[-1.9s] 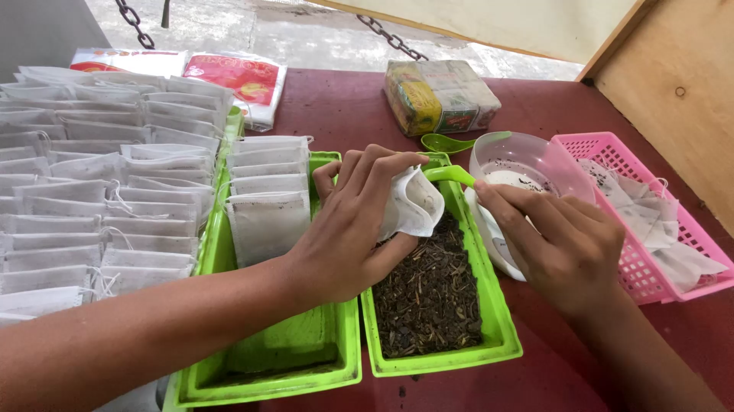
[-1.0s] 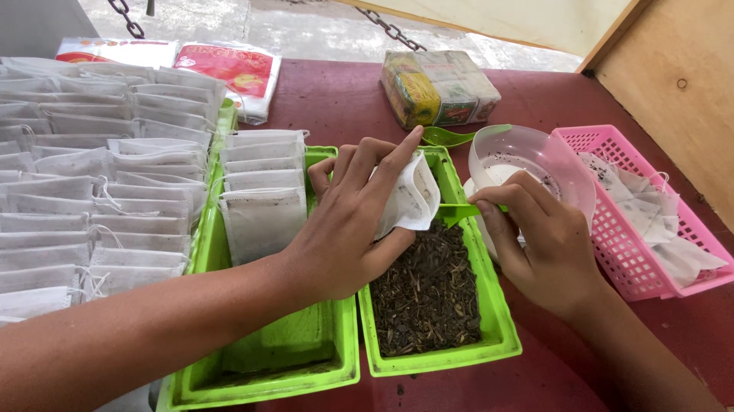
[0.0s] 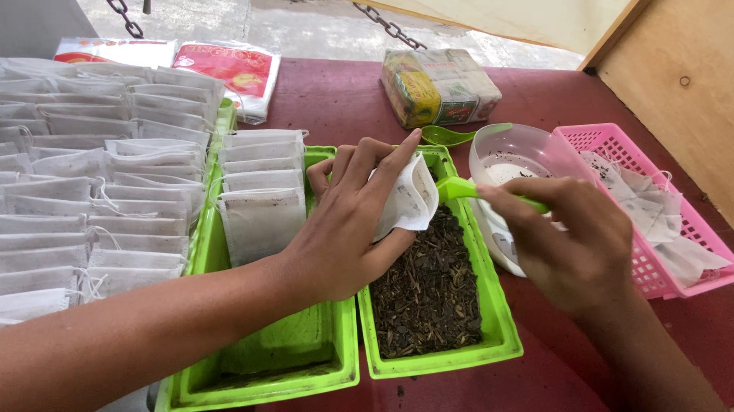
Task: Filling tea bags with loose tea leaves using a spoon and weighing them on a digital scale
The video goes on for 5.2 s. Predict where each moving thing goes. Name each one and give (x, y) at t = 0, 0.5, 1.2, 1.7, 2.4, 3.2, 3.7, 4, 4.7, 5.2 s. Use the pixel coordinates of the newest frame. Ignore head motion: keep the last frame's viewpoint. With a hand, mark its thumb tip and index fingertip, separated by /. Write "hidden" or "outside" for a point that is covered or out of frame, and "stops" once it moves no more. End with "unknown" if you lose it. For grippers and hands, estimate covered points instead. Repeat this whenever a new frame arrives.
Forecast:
green plastic spoon: (473, 190) (458, 261) (446, 308) (459, 280) (463, 221) (495, 183) (497, 186) (492, 197) (504, 200) (478, 211)
white drawstring tea bag: (409, 199) (410, 198) (407, 194) (408, 193) (408, 194) (406, 201) (404, 200) (410, 213) (413, 220) (411, 224)
left hand: (408, 228)/(419, 138) (407, 232)/(420, 137) (402, 228)/(414, 136) (405, 222)/(415, 136) (404, 226)/(417, 140) (399, 228)/(420, 139) (385, 215)/(416, 135) (408, 243)/(429, 174) (415, 254)/(427, 190) (424, 257)/(421, 204)
right hand: (513, 201)/(483, 193) (500, 239)/(486, 230) (476, 276)/(458, 275) (491, 272)/(475, 265) (486, 238)/(477, 226) (534, 188)/(537, 189) (533, 194)/(534, 190) (540, 198)/(533, 193) (553, 193)/(550, 197) (498, 228)/(497, 226)

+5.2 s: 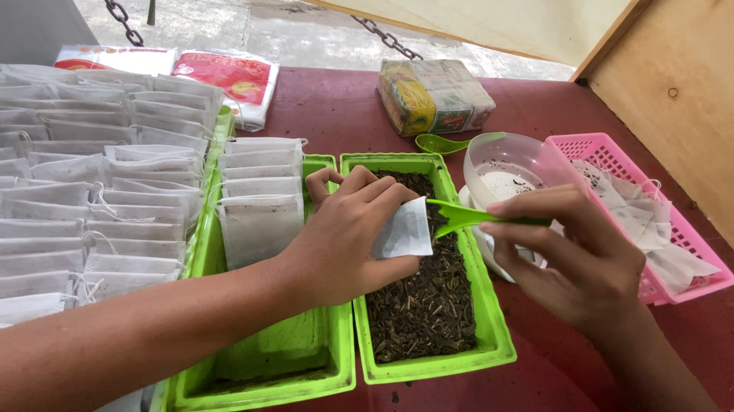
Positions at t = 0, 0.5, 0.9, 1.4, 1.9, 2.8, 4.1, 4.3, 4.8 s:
green plastic spoon: (470, 216) (441, 235) (463, 197) (443, 202) (426, 269) stops
white drawstring tea bag: (405, 230) (402, 234) (395, 218) (378, 179) (404, 193) (452, 199) (449, 201) (449, 212) (443, 226)
left hand: (418, 262)/(415, 210) (418, 263)/(429, 209) (401, 235)/(417, 200) (377, 180)/(404, 178) (417, 187)/(429, 170) (435, 250)/(425, 226) (432, 242)/(434, 221) (433, 236)/(439, 202) (424, 229)/(420, 225)
right hand: (490, 233)/(488, 231) (466, 257)/(472, 258) (500, 226)/(518, 240) (471, 222)/(485, 227) (455, 237)/(453, 210) (476, 230)/(493, 226) (463, 240)/(461, 219) (460, 241)/(458, 231) (447, 251)/(463, 236)

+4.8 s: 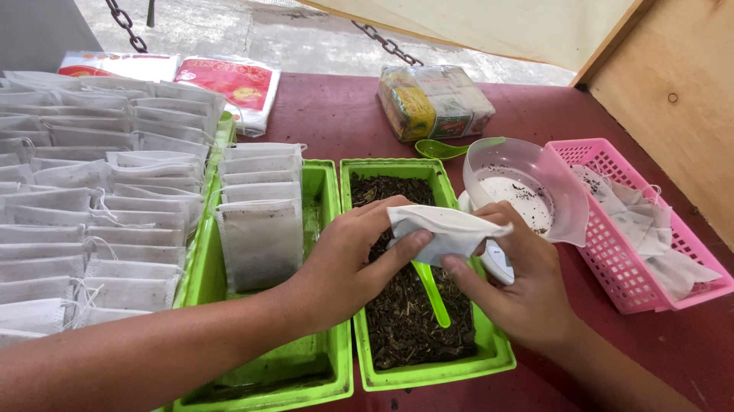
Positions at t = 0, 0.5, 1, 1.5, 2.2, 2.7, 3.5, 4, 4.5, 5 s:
white drawstring tea bag: (445, 233) (450, 227) (463, 218) (458, 237) (451, 224) (446, 223) (451, 221) (451, 217) (447, 233) (441, 244)
left hand: (425, 236)/(422, 232) (433, 244)/(415, 260) (429, 235)/(403, 260) (431, 242)/(438, 241) (427, 236)/(423, 248) (425, 259)/(415, 255) (431, 255)/(424, 252) (433, 252)/(421, 241) (434, 264)/(437, 231) (442, 282)/(433, 245)
right hand: (448, 258)/(465, 243) (454, 250)/(468, 251) (458, 253)/(465, 257) (453, 262)/(452, 260) (449, 265)/(443, 240) (461, 254)/(463, 272) (470, 255)/(455, 225) (464, 238)/(481, 229) (469, 244)/(489, 239) (465, 254)/(499, 262)

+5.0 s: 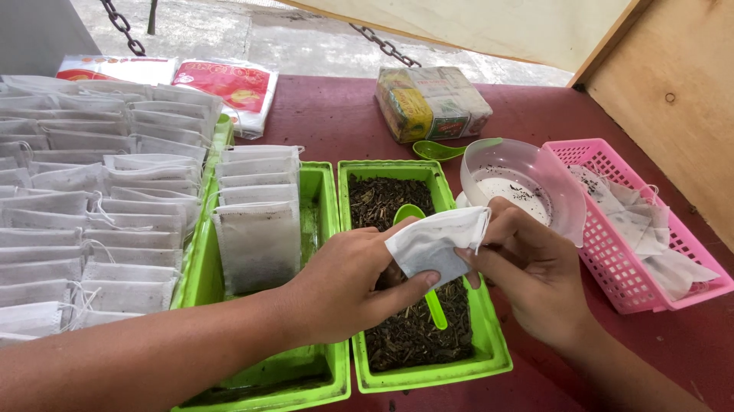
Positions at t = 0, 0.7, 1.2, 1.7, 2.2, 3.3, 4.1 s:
white drawstring tea bag: (436, 245) (444, 229) (457, 230) (442, 258) (231, 299) (241, 264) (263, 241)
left hand: (436, 283)/(428, 245) (428, 262)/(427, 227) (437, 265)/(421, 260) (420, 264)/(421, 245) (195, 306)/(209, 280) (232, 264)/(242, 224) (518, 232)/(540, 194)
right hand: (460, 255)/(493, 262) (448, 255)/(446, 248) (449, 255)/(460, 227) (468, 246)/(470, 244) (262, 281)/(226, 262) (295, 325)/(264, 325) (675, 208)/(649, 193)

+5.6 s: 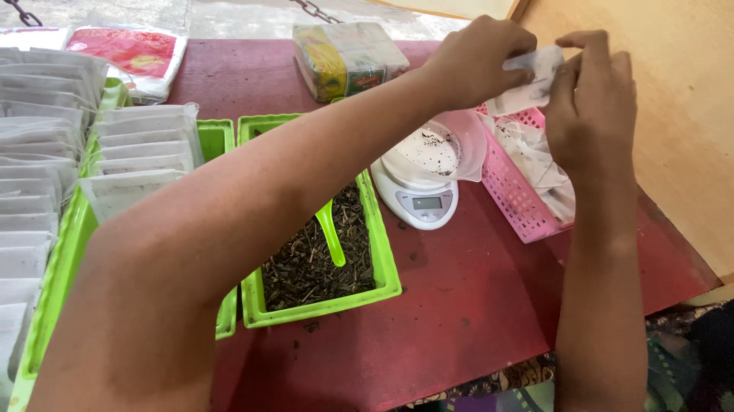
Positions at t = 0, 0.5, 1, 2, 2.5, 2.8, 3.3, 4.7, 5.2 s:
white drawstring tea bag: (528, 80) (528, 64) (302, 131) (300, 185) (281, 178) (295, 170) (292, 185) (302, 186) (281, 189)
left hand: (525, 73)/(504, 67) (520, 59)/(504, 54) (304, 125)/(303, 105) (299, 198)/(288, 178) (291, 185)/(276, 185) (289, 183)/(288, 169) (269, 172)/(281, 164) (296, 201)/(258, 197) (277, 202)/(269, 179)
right hand: (574, 70)/(558, 46) (562, 44)/(582, 0) (354, 161)/(347, 124) (340, 180)/(328, 170) (333, 199)/(327, 180) (330, 197)/(316, 174) (324, 194)/(312, 184) (340, 189)/(336, 162) (331, 195)/(331, 186)

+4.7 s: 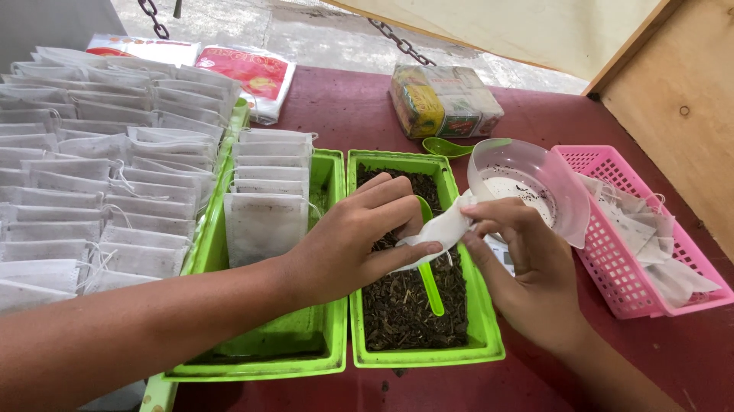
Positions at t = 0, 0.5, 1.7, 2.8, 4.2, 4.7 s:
white drawstring tea bag: (438, 233) (417, 233) (435, 217) (438, 229) (435, 249) (437, 251)
left hand: (440, 250)/(402, 240) (407, 243)/(413, 224) (442, 246)/(420, 181) (438, 262)/(464, 182) (425, 281)/(459, 209) (440, 284)/(480, 206)
right hand: (466, 239)/(472, 215) (459, 245)/(464, 237) (465, 242)/(502, 230) (473, 236)/(460, 230) (448, 263)/(449, 234) (455, 268)/(468, 235)

